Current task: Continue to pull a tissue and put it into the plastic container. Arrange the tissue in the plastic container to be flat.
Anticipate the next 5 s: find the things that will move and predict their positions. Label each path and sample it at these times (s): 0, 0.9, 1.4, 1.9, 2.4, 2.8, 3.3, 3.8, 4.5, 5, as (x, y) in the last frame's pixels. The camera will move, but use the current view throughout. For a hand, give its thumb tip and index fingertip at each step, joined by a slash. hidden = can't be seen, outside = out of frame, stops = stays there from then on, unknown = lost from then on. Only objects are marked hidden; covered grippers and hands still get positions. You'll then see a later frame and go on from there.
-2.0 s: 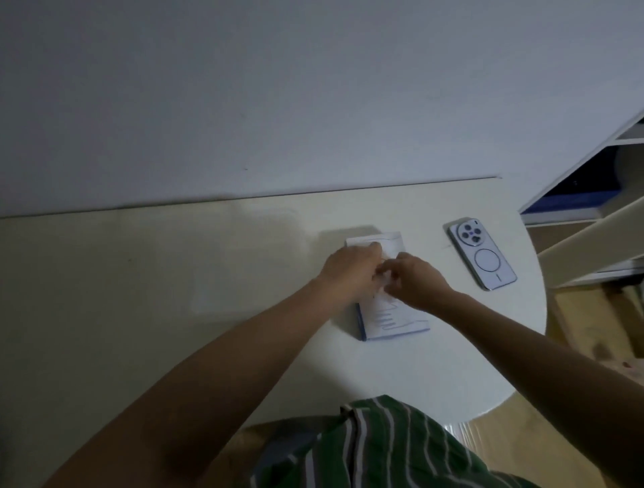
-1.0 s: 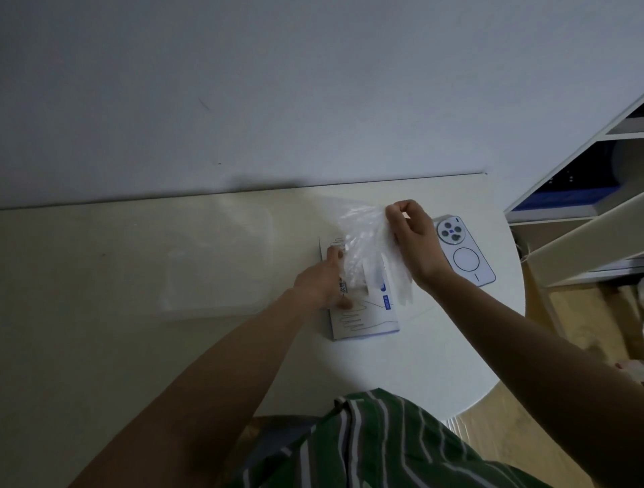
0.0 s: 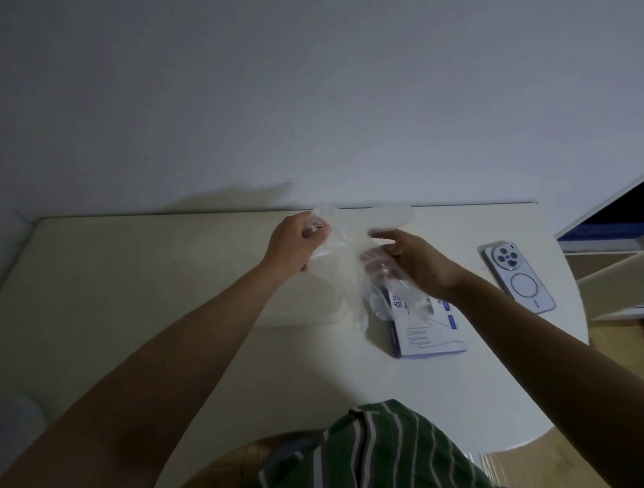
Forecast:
thin translucent plastic glove: (352, 264) (293, 281) (287, 287) (281, 290) (281, 290) (281, 290) (281, 290) (281, 290) hidden hidden
thin translucent plastic glove: hidden hidden hidden hidden hidden hidden (444, 277) (455, 287) (371, 282) (306, 276)
left hand: (326, 227)/(326, 229) (250, 268)/(267, 256) (255, 315)/(260, 257) (262, 262)/(262, 258) (417, 285)/(415, 268) (415, 324)/(402, 283) (417, 322)/(403, 288) (416, 262)/(398, 223) (362, 244)/(353, 256) (283, 244)/(283, 250)
right hand: (387, 246)/(367, 240) (296, 311)/(281, 269) (311, 312)/(306, 259) (293, 265)/(290, 256) (421, 305)/(415, 284) (417, 296)/(419, 298) (467, 241)/(469, 253) (458, 260)/(457, 283) (426, 228)/(390, 247) (335, 249)/(332, 249)

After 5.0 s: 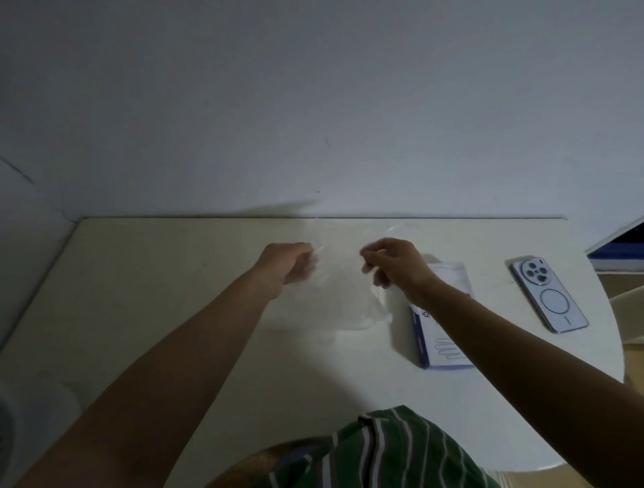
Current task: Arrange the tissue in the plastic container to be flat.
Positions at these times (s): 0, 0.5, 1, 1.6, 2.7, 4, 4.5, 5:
thin translucent plastic glove: (337, 282) (318, 283) (315, 288) (311, 297) (313, 297) (313, 297) (313, 297) hidden
thin translucent plastic glove: hidden hidden hidden hidden hidden (470, 285) (458, 287) (441, 288)
left hand: (314, 249)/(314, 255) (273, 245)/(269, 249) (283, 270)/(290, 258) (283, 318)/(280, 262) (446, 330)/(428, 293) (435, 238)/(443, 275) (435, 273)/(450, 276) (394, 267)/(423, 264)
right hand: (366, 256)/(362, 256) (339, 222)/(338, 201) (314, 308)/(310, 269) (330, 307)/(327, 264) (443, 312)/(442, 301) (475, 278)/(491, 294) (493, 265)/(475, 261) (463, 264)/(450, 266)

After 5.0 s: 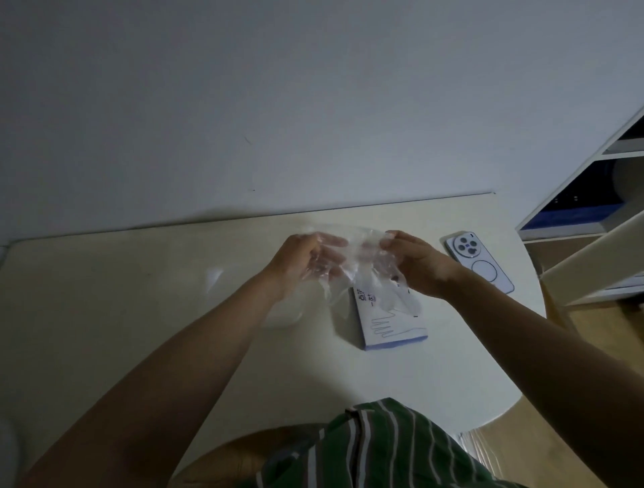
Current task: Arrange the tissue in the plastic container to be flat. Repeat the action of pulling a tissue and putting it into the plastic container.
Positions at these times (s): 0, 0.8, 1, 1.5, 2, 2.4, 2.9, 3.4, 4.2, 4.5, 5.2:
thin translucent plastic glove: (357, 270) (246, 282) (241, 288) (245, 292) (243, 293) (245, 289) (245, 289) (245, 289) (245, 289) (245, 289) hidden
thin translucent plastic glove: hidden hidden hidden hidden hidden hidden hidden (384, 281) (396, 284) (415, 253) (329, 269)
left hand: (317, 256)/(345, 250) (211, 252)/(222, 252) (209, 261)/(215, 250) (230, 311)/(225, 268) (223, 314)/(214, 263) (229, 253)/(230, 246) (377, 307)/(361, 280) (378, 311)/(361, 283) (377, 312)/(359, 283) (377, 312)/(359, 287) (298, 223)/(302, 233)
right hand: (378, 245)/(371, 248) (264, 236)/(249, 223) (249, 285)/(238, 261) (261, 306)/(254, 268) (269, 299)/(266, 261) (261, 246)/(253, 241) (376, 299)/(374, 276) (379, 272)/(390, 262) (387, 267)/(386, 275) (435, 239)/(415, 243) (356, 252)/(348, 243)

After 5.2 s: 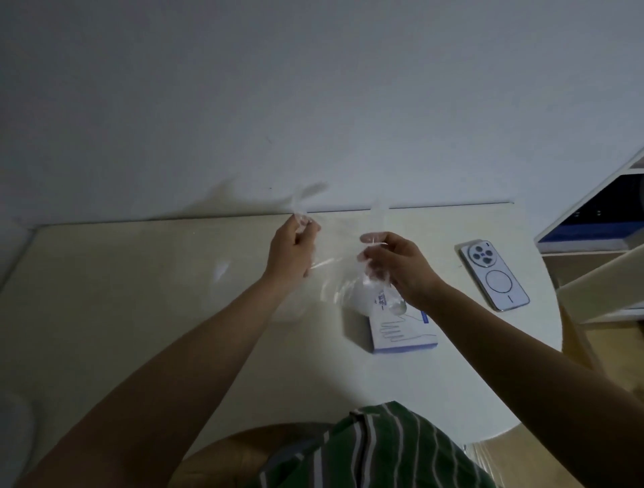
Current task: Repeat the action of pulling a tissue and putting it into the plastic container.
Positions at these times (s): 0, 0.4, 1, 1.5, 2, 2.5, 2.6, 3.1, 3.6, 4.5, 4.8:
thin translucent plastic glove: (342, 270) (278, 306) (243, 299) (254, 282) (263, 283) (264, 288) (263, 287) (263, 288) (245, 283) stops
left hand: (313, 222)/(316, 232) (277, 256)/(284, 264) (230, 261)/(239, 262) (216, 244)/(214, 244) (219, 253)/(228, 247) (237, 303)/(230, 256) (238, 300)/(231, 252) (240, 288)/(234, 265) (368, 253)/(365, 251) (390, 314)/(374, 296) (356, 230)/(381, 257)
right hand: (370, 254)/(362, 245) (288, 245)/(291, 252) (239, 270)/(241, 273) (261, 224)/(271, 194) (256, 292)/(251, 265) (281, 291)/(281, 256) (275, 287)/(280, 253) (269, 272)/(263, 262) (386, 277)/(379, 274) (429, 228)/(431, 233) (417, 256)/(423, 258)

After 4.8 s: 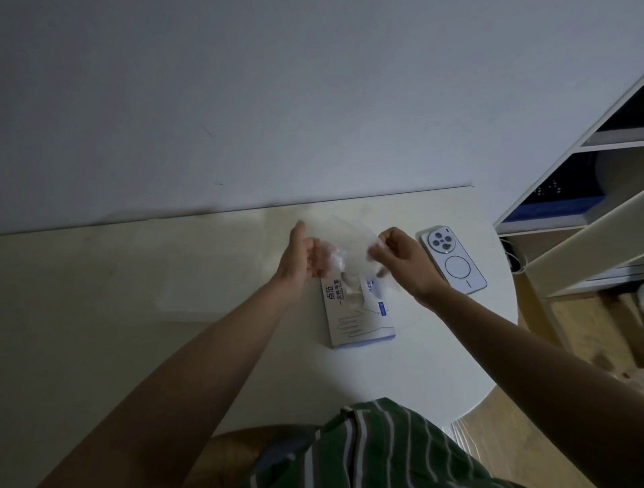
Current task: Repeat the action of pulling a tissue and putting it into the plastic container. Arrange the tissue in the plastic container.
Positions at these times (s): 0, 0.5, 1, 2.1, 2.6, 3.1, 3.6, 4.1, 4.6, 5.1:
thin translucent plastic glove: (350, 254) (333, 262) (246, 276) (223, 281) (225, 291) (217, 285) (203, 288) stops
left hand: (307, 225)/(334, 251) (321, 243)/(314, 248) (216, 233)/(229, 241) (173, 254)/(179, 237) (195, 314)/(200, 257) (194, 297)/(185, 264) (317, 264)/(315, 263) (347, 307)/(331, 282) (350, 308)/(332, 282) (320, 223)/(344, 252)
right hand: (370, 249)/(376, 250) (343, 264)/(350, 263) (270, 215)/(274, 199) (222, 288)/(213, 267) (237, 303)/(231, 258) (231, 290)/(227, 270) (342, 272)/(337, 269) (349, 288)/(351, 287) (374, 253)/(375, 258) (371, 265)/(378, 266)

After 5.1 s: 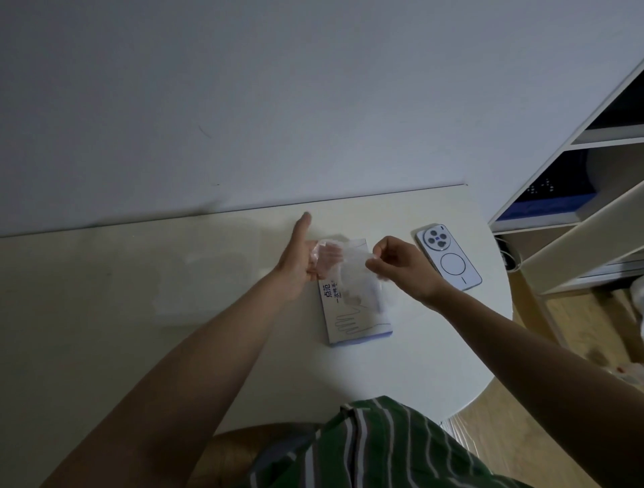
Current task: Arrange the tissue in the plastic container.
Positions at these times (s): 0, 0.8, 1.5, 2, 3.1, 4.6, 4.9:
thin translucent plastic glove: (352, 270) (269, 280) (193, 280) (203, 280) (199, 288) stops
left hand: (316, 221)/(340, 249) (250, 240)/(243, 244) (151, 246)/(158, 253) (184, 262)/(193, 255) (203, 235)/(206, 239) (353, 287)/(342, 284) (344, 266)/(337, 238)
right hand: (367, 262)/(374, 262) (279, 258)/(292, 259) (175, 239)/(165, 229) (212, 299)/(203, 268) (221, 245)/(222, 248) (384, 232)/(386, 244) (370, 252)/(374, 266)

